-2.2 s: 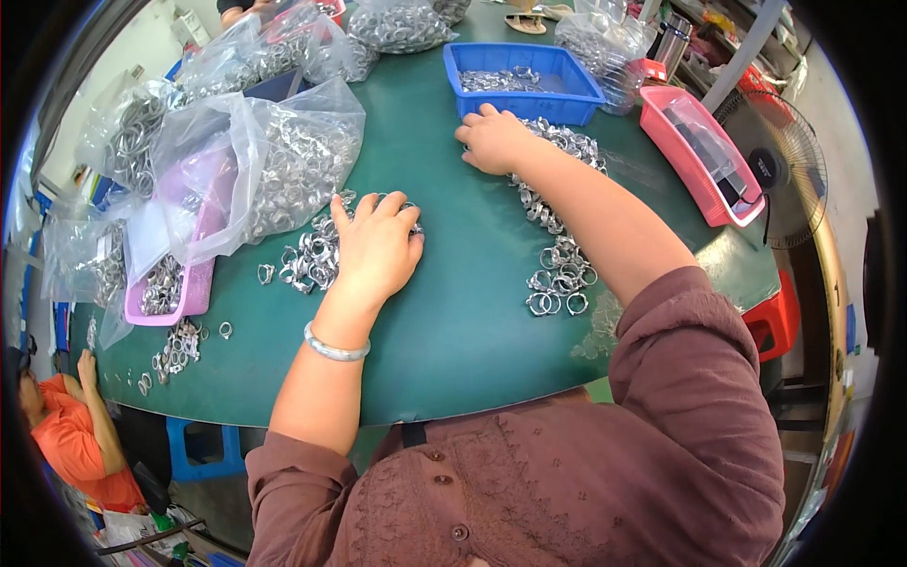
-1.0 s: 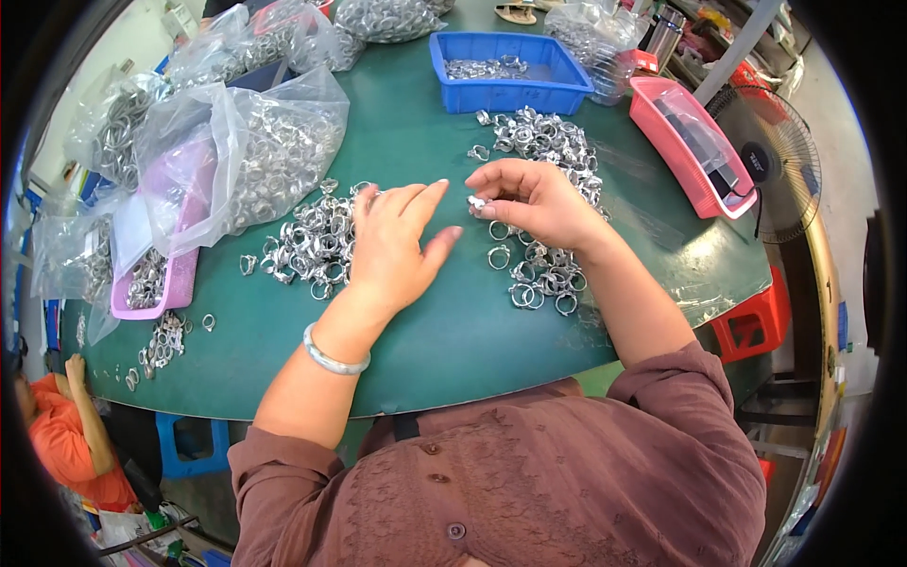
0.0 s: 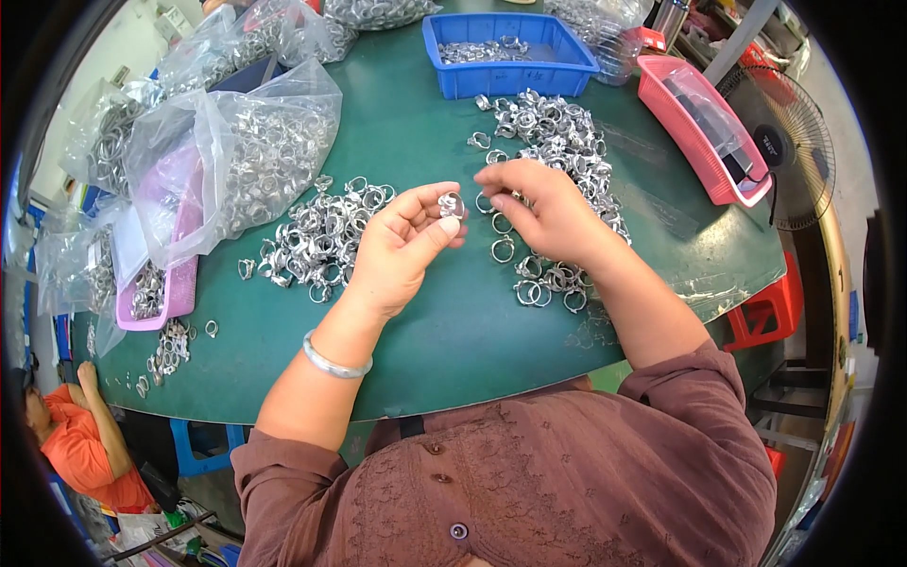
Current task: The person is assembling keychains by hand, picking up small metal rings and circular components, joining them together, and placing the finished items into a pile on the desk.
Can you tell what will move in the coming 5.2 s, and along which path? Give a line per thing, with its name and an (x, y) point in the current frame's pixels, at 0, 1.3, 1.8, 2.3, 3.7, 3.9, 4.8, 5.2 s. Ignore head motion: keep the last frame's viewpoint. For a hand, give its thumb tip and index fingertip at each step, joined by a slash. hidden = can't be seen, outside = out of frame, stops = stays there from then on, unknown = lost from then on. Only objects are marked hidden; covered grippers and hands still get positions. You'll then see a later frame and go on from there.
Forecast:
silver metal ring: (451, 207) (434, 256) (429, 246) (432, 253) (426, 241) (429, 242) (431, 245) (424, 247)
silver metal ring: (485, 203) (454, 214) (461, 222) (445, 216) hidden hidden hidden hidden
silver metal ring: hidden hidden (504, 198) (504, 198) (466, 217) (469, 218) (453, 210) (435, 225)
left hand: (457, 223)/(454, 185) (445, 209)/(459, 209) (468, 244)/(458, 189) (444, 220)/(459, 207) (466, 235)/(464, 212) (467, 236)/(462, 205) (431, 200)/(448, 212) (419, 204)/(448, 194)
right hand: (499, 200)/(481, 184) (491, 221)/(477, 217) (513, 195)/(509, 186) (518, 193)/(516, 184) (489, 211)/(484, 207) (487, 212)/(479, 205) (514, 192)/(499, 183) (509, 217)/(506, 210)

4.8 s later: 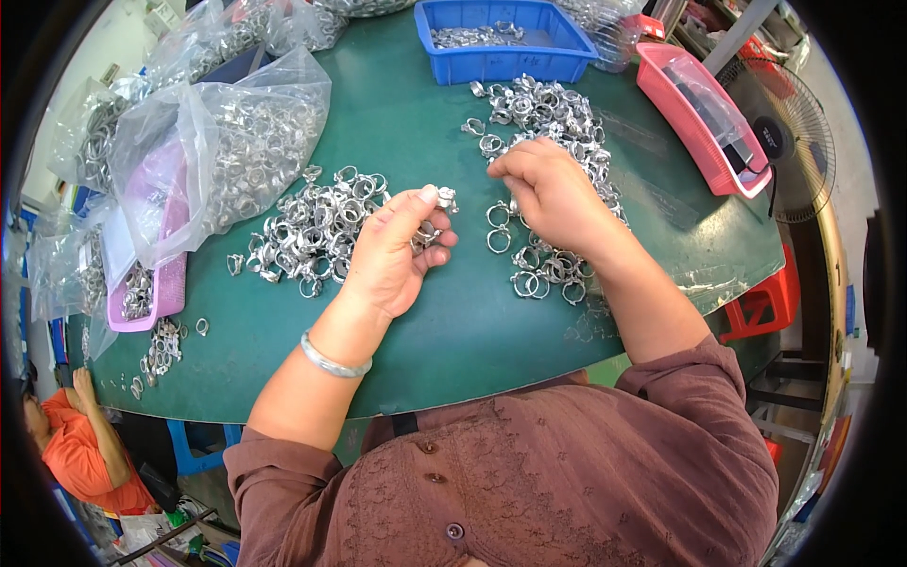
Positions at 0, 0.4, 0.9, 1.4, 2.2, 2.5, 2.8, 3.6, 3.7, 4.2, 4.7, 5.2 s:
silver metal ring: (446, 200) (428, 215) hidden hidden hidden hidden hidden hidden hidden hidden hidden hidden
silver metal ring: (497, 215) (497, 218) (463, 206) (459, 211) (458, 211) (456, 209) stops
left hand: (423, 189)/(442, 202) (411, 194)/(441, 183) (473, 227)/(469, 209) (471, 228)/(454, 197) (468, 229)/(452, 204) (464, 227)/(451, 204) (461, 223)/(448, 199) (467, 228)/(442, 208) (462, 221)/(443, 204) (450, 216)/(441, 200) (438, 212)/(431, 203) (450, 221)/(448, 191)
right hand: (510, 180)/(494, 171) (504, 206)/(501, 199) (482, 203)/(473, 194) (479, 212)/(465, 196) (482, 207)/(467, 199) (481, 212)/(466, 202) (476, 215)/(461, 186) (476, 213)/(457, 189) (479, 206)/(457, 184) (477, 196)/(452, 192) (472, 218)/(459, 205) (476, 217)/(470, 206)

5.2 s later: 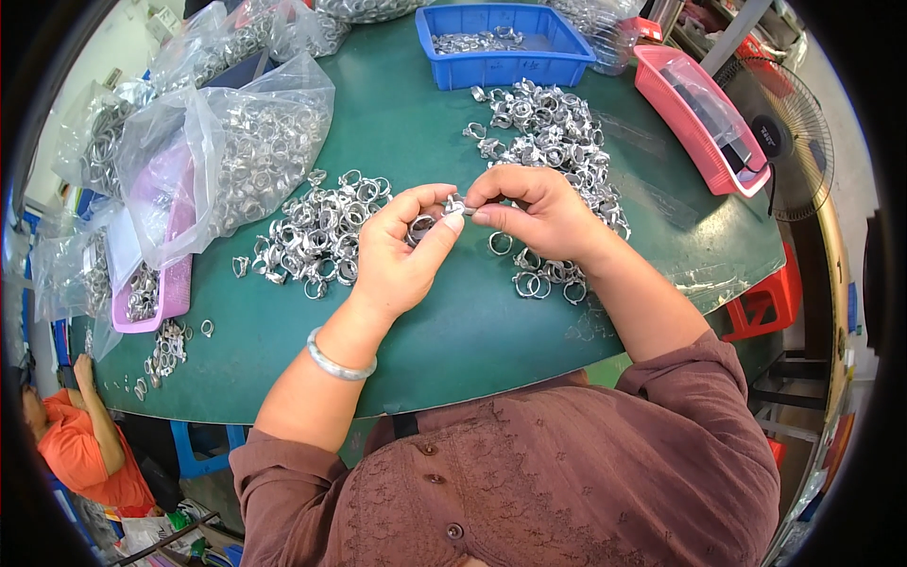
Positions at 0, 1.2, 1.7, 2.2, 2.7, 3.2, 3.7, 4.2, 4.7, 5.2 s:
silver metal ring: (456, 207) (461, 202) (462, 202) (471, 211) (470, 207) (459, 198) (457, 202) (456, 205) (468, 221) (469, 222)
silver metal ring: (499, 242) (499, 242) (499, 242) (499, 242) (499, 242) (499, 242) (498, 230) (497, 193) (498, 188) (483, 188)
left hand: (454, 222)/(452, 193) (460, 225)/(457, 185) (458, 226)/(458, 185) (464, 234)/(459, 190) (460, 227)/(458, 212) (443, 207)/(451, 207) (438, 204)/(451, 208) (436, 205)/(448, 210) (447, 213)/(456, 223) (449, 218)/(460, 226)
right hand: (479, 218)/(474, 207) (480, 209)/(467, 182) (481, 206)/(467, 183) (483, 206)/(472, 197) (483, 201)/(471, 194) (505, 209)/(496, 199) (507, 225)/(500, 215) (502, 193)/(483, 174) (502, 194)/(486, 172) (495, 190)/(481, 151)

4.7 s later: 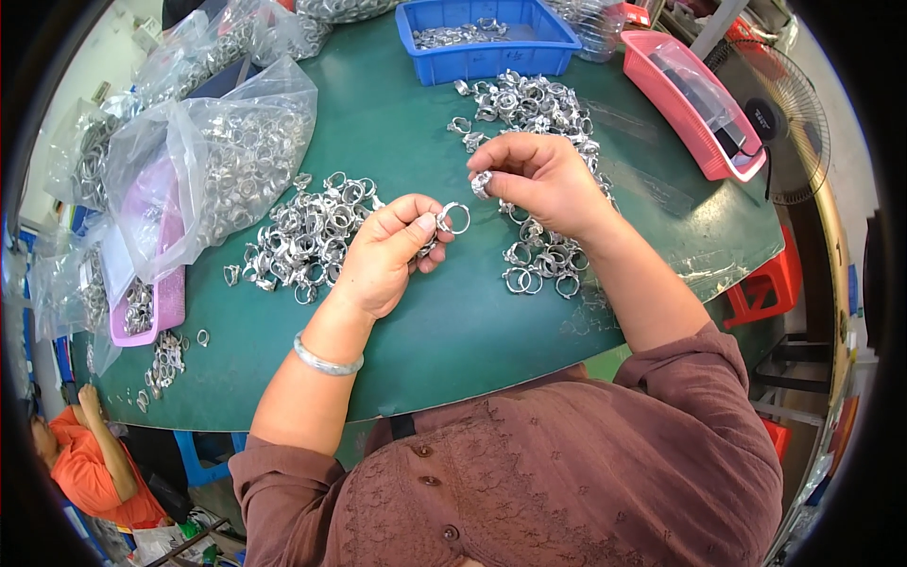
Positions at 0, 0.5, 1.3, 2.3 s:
silver metal ring: (453, 218) (454, 220) (452, 218) (424, 185)
silver metal ring: (480, 184) (465, 185) (452, 184) (453, 179)
left hand: (431, 212)/(442, 222) (433, 217)/(444, 224) (432, 214)/(441, 222) (406, 197)/(420, 189)
right hand: (487, 189)/(469, 167) (480, 185)/(463, 146) (478, 194)/(461, 152) (474, 189)/(466, 154)

